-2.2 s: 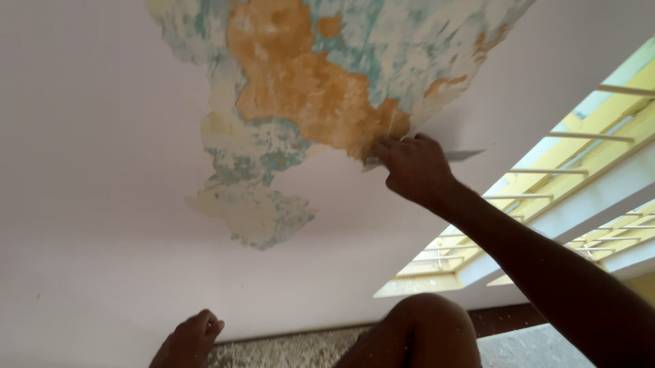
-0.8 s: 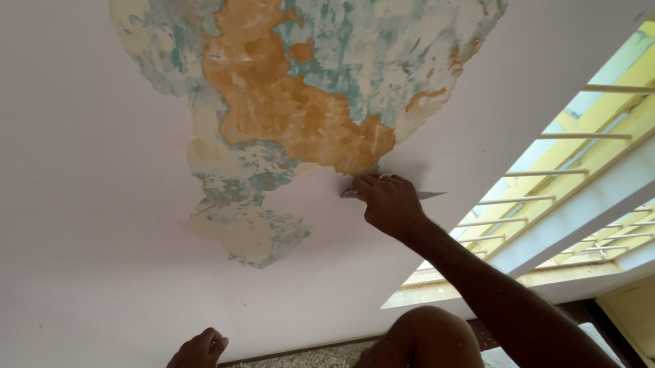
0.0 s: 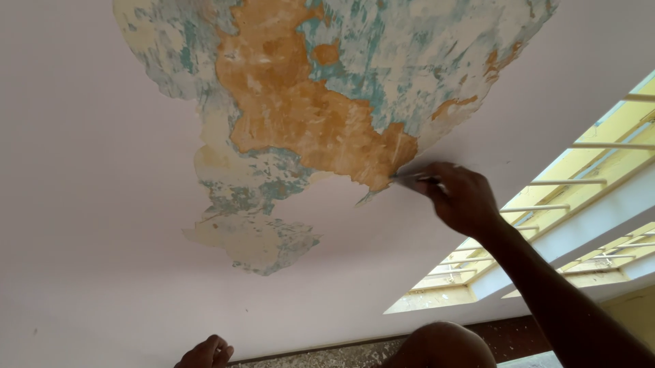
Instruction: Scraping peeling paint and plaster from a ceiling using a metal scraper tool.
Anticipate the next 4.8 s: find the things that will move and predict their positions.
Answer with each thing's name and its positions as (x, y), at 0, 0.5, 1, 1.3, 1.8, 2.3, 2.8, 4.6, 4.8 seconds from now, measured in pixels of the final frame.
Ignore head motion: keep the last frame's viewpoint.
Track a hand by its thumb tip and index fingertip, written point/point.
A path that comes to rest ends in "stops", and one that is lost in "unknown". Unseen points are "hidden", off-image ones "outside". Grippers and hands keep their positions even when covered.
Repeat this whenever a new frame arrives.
flat metal scraper blade: (435, 187) (412, 195) (400, 196) (378, 250) (413, 215) (421, 202) (407, 208) (325, 294) (338, 282)
left hand: (231, 347)/(221, 351) (228, 354)/(219, 357) (230, 346)/(221, 351) (228, 354)/(217, 359) (227, 361)/(216, 364) (246, 358)/(235, 364) (239, 342)/(229, 349) (330, 323)/(313, 293) (329, 295)/(318, 269)
right hand: (415, 188)/(413, 178) (395, 204)/(374, 196) (396, 191)/(397, 180) (388, 219)/(388, 219) (395, 211)/(395, 208) (396, 199)/(379, 196) (380, 205)/(370, 203) (341, 280)/(336, 266) (368, 277)/(357, 263)

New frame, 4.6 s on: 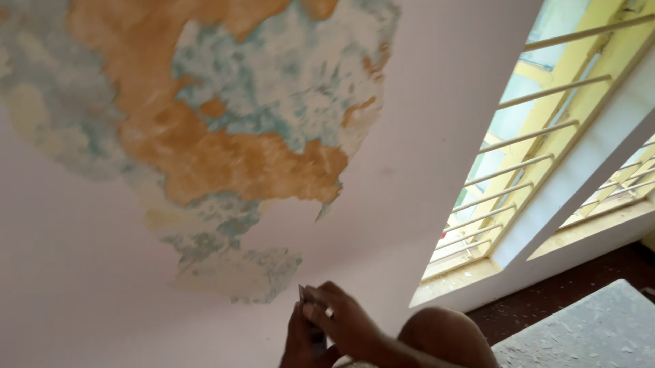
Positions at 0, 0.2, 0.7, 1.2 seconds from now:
flat metal scraper blade: (312, 319) (320, 304) (334, 187) (307, 206)
left hand: (329, 344)/(308, 317) (321, 317)/(304, 293) (340, 193)/(326, 174) (310, 206)/(294, 190)
right hand: (316, 304)/(311, 291) (338, 296)/(325, 284) (340, 307)/(330, 309) (318, 346)/(325, 345)

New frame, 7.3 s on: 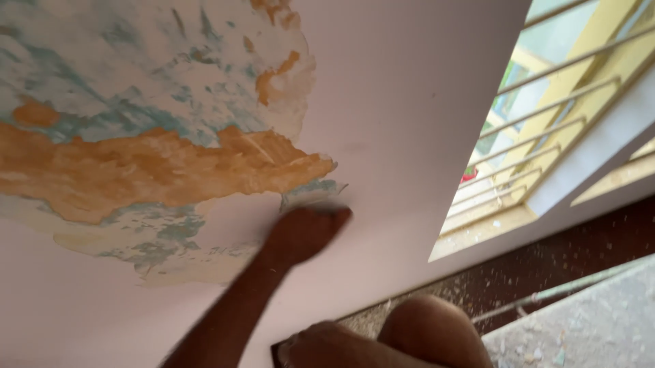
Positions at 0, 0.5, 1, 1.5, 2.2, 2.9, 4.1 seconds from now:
flat metal scraper blade: (325, 213) (283, 324) (339, 290) (377, 186) (344, 203) (327, 191) (343, 204)
left hand: (304, 224)/(295, 211) (281, 314)/(271, 313) unknown

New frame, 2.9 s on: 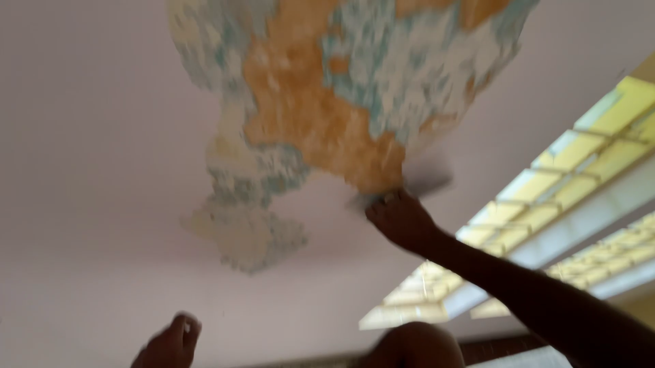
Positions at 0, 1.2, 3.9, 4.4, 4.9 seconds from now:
flat metal scraper blade: (403, 193) (409, 207) (368, 229) (352, 218) (382, 214)
right hand: (379, 218)/(381, 218) (390, 210)/(384, 203) (361, 219)/(365, 218) (354, 213)/(358, 209) (376, 220)/(361, 210)

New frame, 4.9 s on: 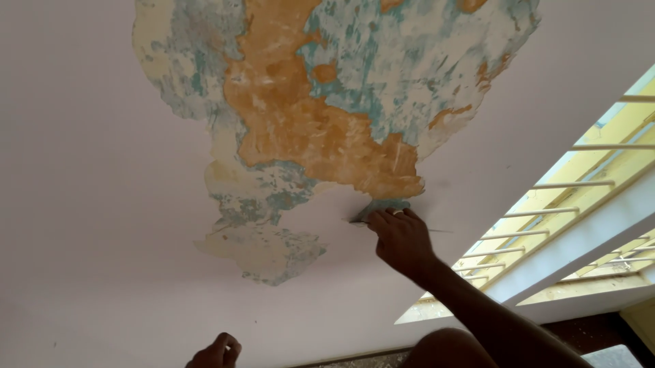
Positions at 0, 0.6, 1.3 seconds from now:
flat metal scraper blade: (397, 224) (388, 228) (373, 239)
right hand: (391, 231)/(373, 221) (376, 233)/(362, 226) (361, 242)/(345, 229)

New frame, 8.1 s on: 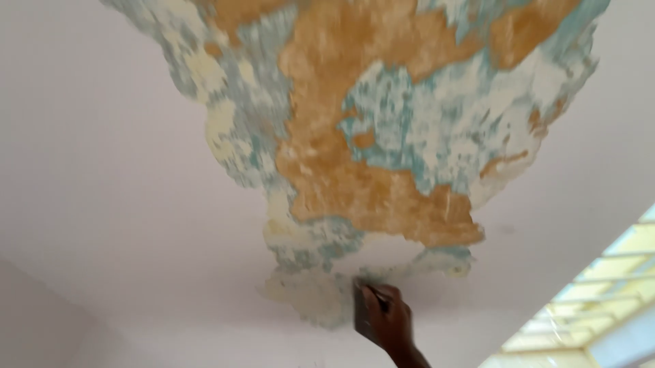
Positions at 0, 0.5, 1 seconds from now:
flat metal scraper blade: (368, 310) (356, 316) (412, 299)
right hand: (364, 299)/(370, 291) (350, 298)/(358, 291) (398, 304)/(383, 290)

